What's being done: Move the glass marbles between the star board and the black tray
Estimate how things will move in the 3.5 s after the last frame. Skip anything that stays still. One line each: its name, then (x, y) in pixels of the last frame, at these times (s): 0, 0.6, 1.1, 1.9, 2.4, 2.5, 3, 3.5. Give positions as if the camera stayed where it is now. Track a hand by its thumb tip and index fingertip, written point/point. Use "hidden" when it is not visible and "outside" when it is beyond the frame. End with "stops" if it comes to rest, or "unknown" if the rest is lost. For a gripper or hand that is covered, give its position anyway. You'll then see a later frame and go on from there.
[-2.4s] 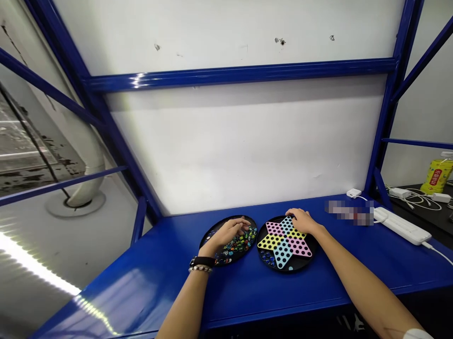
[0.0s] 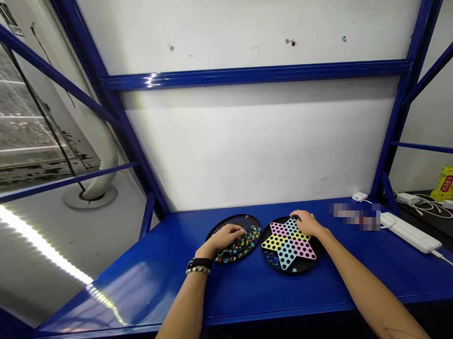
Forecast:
small bunch of glass marbles: hidden (243, 234) (249, 230) (250, 232) (250, 234) (250, 233) (238, 239) (234, 231)
left hand: (247, 231)/(245, 238) (251, 235)/(249, 236) (256, 231)/(258, 231) (252, 223)/(254, 223) (258, 237)/(254, 238) (258, 233)/(253, 237) (246, 247)/(246, 245) (245, 231)/(242, 234)

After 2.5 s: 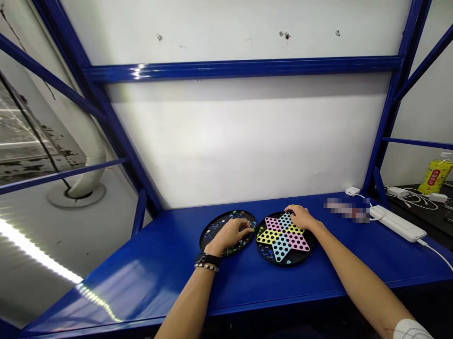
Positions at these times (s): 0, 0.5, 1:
small bunch of glass marbles: (245, 228) (233, 234) (229, 226)
left hand: (253, 228)/(248, 232) (241, 242)/(241, 240) (240, 227)/(236, 229)

